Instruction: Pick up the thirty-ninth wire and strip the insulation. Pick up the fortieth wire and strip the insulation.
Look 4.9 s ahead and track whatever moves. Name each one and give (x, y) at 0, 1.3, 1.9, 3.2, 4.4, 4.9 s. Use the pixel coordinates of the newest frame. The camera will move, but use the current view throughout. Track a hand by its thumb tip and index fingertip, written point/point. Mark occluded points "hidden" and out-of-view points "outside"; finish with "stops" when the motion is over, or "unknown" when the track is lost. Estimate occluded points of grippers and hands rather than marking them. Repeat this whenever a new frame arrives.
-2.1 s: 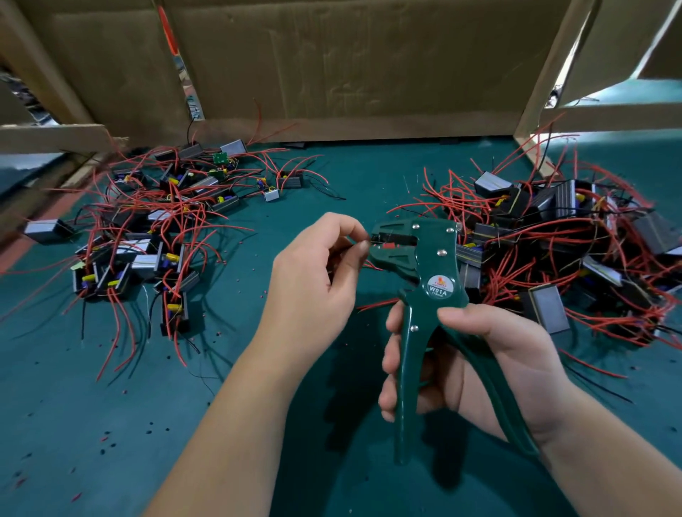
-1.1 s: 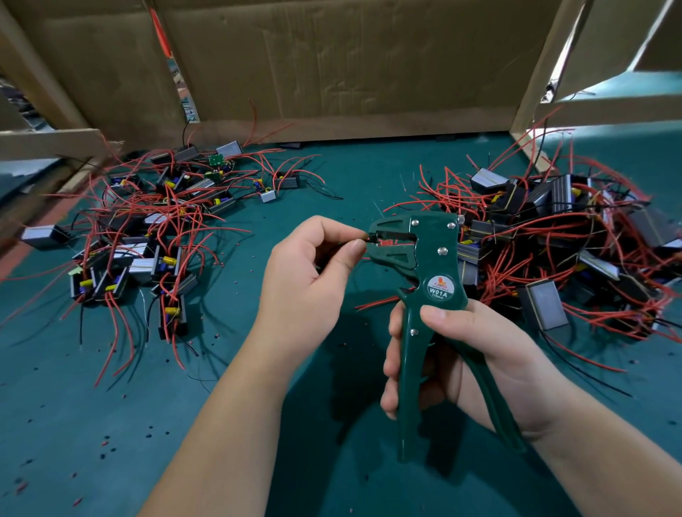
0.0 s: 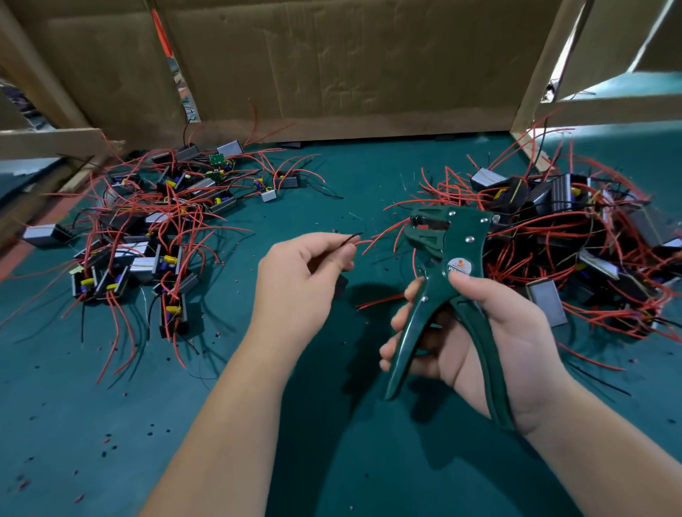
green wire stripper: (450, 277) (455, 273) (465, 260) (532, 221) (471, 255) (470, 256)
black module with red and black wires: (320, 263) (362, 286) (390, 259) hidden (474, 175) (474, 175)
black module with red and black wires: (168, 261) (168, 261) (168, 261) (168, 261) (366, 234) (406, 266)
left hand: (352, 243)/(365, 239) (368, 249)/(377, 249) (368, 264)/(378, 267) (281, 222)/(283, 233) (356, 247)/(336, 193) (369, 233)/(369, 233)
right hand: (450, 283)/(401, 300) (446, 260)/(419, 314) (468, 255)/(386, 258) (461, 269)/(452, 229) (443, 302)/(399, 255) (459, 298)/(385, 244)

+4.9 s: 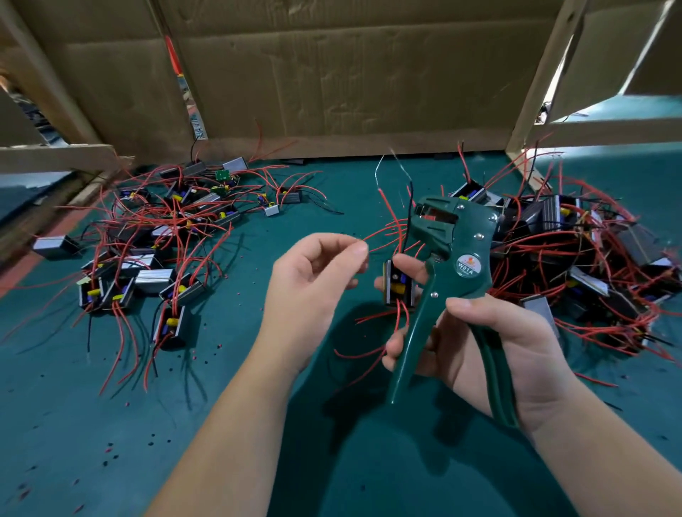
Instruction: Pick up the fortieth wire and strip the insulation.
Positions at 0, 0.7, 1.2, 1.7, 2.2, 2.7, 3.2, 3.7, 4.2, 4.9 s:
green wire stripper: (460, 274) (440, 290) (438, 293) (422, 307) (425, 308) (432, 304) (445, 296) (423, 307) stops
black module with red and black wires: (399, 284) (353, 297) (336, 295) (318, 287) (326, 295) (335, 303) (344, 311) (318, 285) stops
left hand: (366, 250)/(366, 250) (337, 240)/(343, 248) (337, 228)/(359, 236) (355, 257)/(368, 254) (357, 258)/(366, 259) (356, 260)/(358, 272) (355, 268)/(364, 301) (357, 250)/(354, 266) (349, 250)/(355, 253) (348, 254)/(354, 253)
right hand: (448, 314)/(381, 261) (434, 333)/(369, 285) (442, 329)/(366, 297) (418, 343)/(370, 337) (407, 312)/(380, 346) (413, 291)/(394, 346) (443, 289)/(405, 317) (434, 339)/(377, 341) (428, 341)/(378, 346) (401, 320)/(381, 352)

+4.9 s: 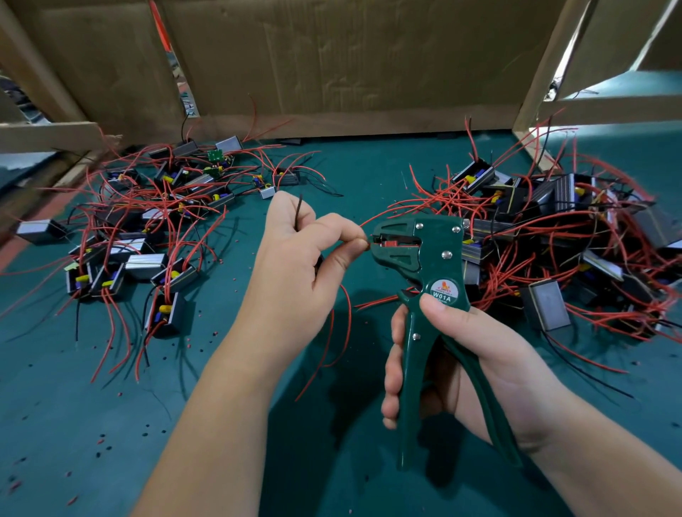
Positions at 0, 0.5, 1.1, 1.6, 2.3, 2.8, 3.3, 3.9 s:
green wire stripper: (435, 295) (446, 284) (427, 284) (495, 238) (469, 255) (435, 274) (411, 289) (468, 254)
black module with red and black wires: (318, 267) (347, 289) (364, 273) (561, 205) stops
black module with red and black wires: (163, 311) (163, 311) (163, 311) (163, 311) (346, 262) (370, 274) (351, 303) (407, 242)
black module with red and black wires: (177, 276) (177, 276) (177, 276) (244, 251) (326, 219) (353, 218) (260, 214) (185, 275)
left hand: (352, 237)/(358, 236) (333, 226)/(347, 183) (257, 192)/(331, 182) (260, 249)/(237, 219) (315, 234)/(307, 195) (342, 232)/(328, 201) (257, 211)/(236, 193) (290, 241)/(277, 153)
right hand: (410, 306)/(388, 340) (445, 280)/(397, 322) (403, 310)/(366, 296) (457, 260)/(450, 249) (457, 278)/(413, 246) (457, 297)/(356, 280) (440, 314)/(339, 301) (498, 267)/(395, 234)

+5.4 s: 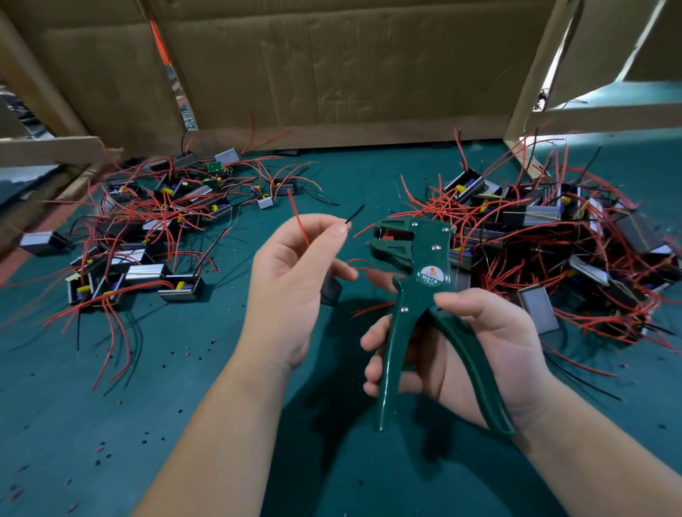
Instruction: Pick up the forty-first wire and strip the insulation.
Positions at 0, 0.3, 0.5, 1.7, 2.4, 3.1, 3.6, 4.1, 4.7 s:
green wire stripper: (424, 284) (425, 287) (422, 293) (448, 278) (432, 291) (425, 294) (427, 298) (424, 302) (431, 286)
black module with red and black wires: (330, 290) (293, 264) (299, 266) hidden hidden (300, 266) (300, 269) (303, 271) hidden
left hand: (344, 226)/(350, 231) (352, 233)/(353, 229) (357, 235)/(362, 228) (355, 244)/(363, 268) (340, 240)/(366, 219) (354, 237)/(361, 244) (359, 242)/(363, 245) (354, 248)/(358, 253) (334, 239)/(345, 259)
right hand: (437, 305)/(353, 282) (431, 327)/(365, 320) (423, 338)/(367, 332) (450, 269)/(402, 300) (444, 321)/(377, 325) (438, 325)/(369, 329) (437, 328)/(377, 338) (407, 305)/(391, 353) (429, 307)/(376, 316)

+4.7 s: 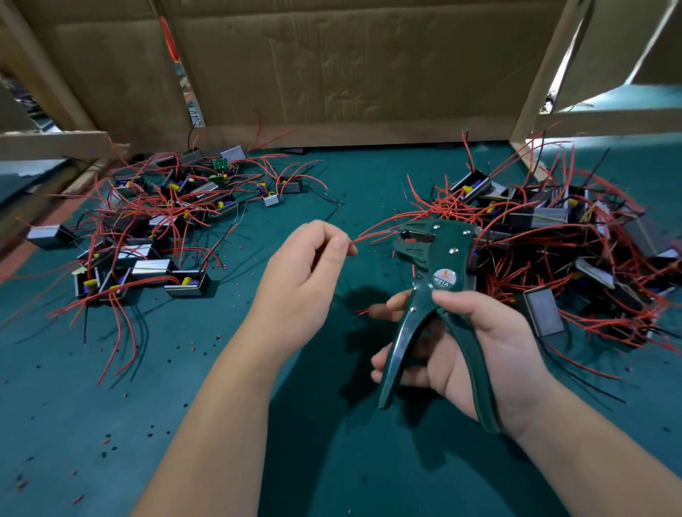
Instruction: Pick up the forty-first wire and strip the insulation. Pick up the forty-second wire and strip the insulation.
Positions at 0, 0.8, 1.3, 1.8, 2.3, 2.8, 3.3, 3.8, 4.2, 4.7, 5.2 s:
green wire stripper: (438, 285) (508, 236) (493, 248) (447, 271) (426, 287) (427, 290) (432, 293) (457, 276) (426, 296) (430, 299) (444, 284)
black module with red and black wires: (186, 284) (255, 273) (287, 268) (321, 271) (289, 256) (288, 258) (294, 258) (298, 257) (303, 259) (303, 260) hidden
left hand: (341, 236)/(352, 257) (253, 263)/(224, 224) (304, 267)/(306, 259) (319, 213)/(334, 227) (347, 232)/(346, 228) (347, 238)/(349, 240) (353, 241)/(354, 245) (342, 234)/(361, 236) (348, 238)/(357, 242) (349, 241)/(356, 245) (344, 226)/(372, 235)
right hand: (435, 306)/(382, 313) (531, 224)/(436, 217) (521, 238)/(441, 260) (456, 267)/(382, 261) (439, 289)/(366, 314) (437, 312)/(374, 323) (439, 275)/(391, 332) (461, 268)/(404, 295) (434, 322)/(375, 334) (419, 303)/(381, 342) (434, 269)/(396, 315)

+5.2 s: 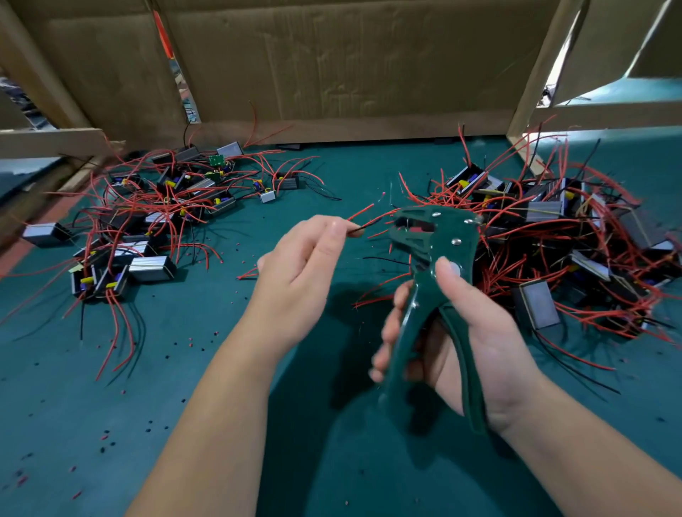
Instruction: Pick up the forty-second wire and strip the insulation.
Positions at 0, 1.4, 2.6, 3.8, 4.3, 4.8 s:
green wire stripper: (440, 277) (463, 255) (433, 271) (428, 273) (454, 261) (425, 281)
black module with red and black wires: (111, 280) (112, 278) (315, 239) (321, 291) (333, 301) (313, 305)
left hand: (340, 220)/(368, 229) (211, 273)/(188, 258) (294, 295)/(320, 199) (350, 236)/(355, 249) (365, 242)/(366, 250) (353, 244)/(356, 251)
right hand: (430, 262)/(392, 309) (492, 240)/(409, 265) (448, 263)/(376, 261) (466, 264)/(378, 290) (460, 277)/(374, 257) (435, 303)/(365, 310)

